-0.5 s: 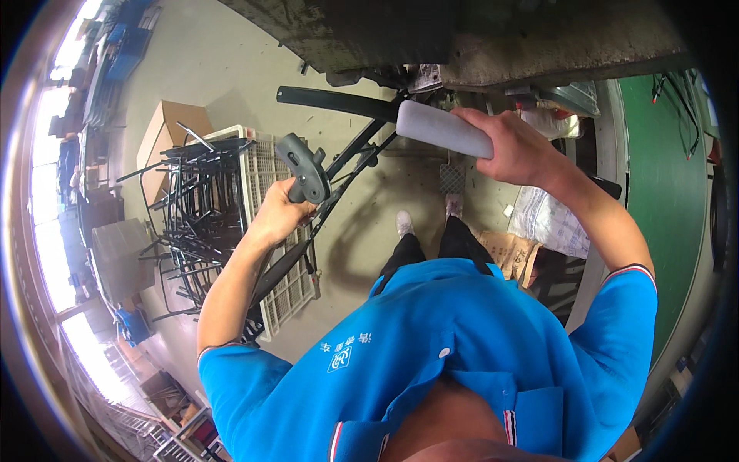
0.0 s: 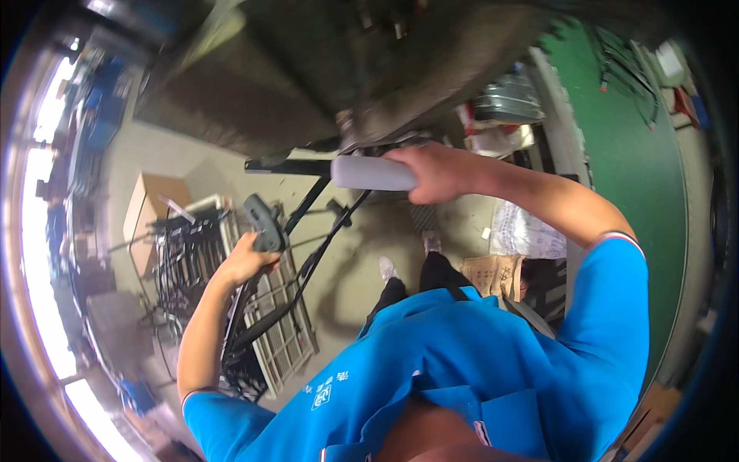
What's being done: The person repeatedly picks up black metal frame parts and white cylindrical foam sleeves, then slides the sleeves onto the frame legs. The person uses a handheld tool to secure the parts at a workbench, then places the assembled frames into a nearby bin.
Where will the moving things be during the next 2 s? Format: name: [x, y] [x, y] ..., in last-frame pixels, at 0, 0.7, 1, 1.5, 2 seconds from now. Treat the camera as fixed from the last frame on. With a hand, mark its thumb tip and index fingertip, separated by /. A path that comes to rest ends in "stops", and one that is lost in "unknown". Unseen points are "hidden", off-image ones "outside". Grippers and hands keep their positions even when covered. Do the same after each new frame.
black metal stroller frame with white foam sleeves: [307, 204] [312, 202] [318, 196] [326, 194] [320, 197]
left hand: [279, 253]/[278, 252] [283, 253]/[281, 250] [289, 246]/[285, 245] [296, 245]/[294, 241] [296, 242]/[294, 237]
right hand: [416, 193]/[390, 169] [459, 49]/[456, 46] [479, 44]/[476, 33] [358, 147]/[348, 139] [355, 151]/[347, 143]

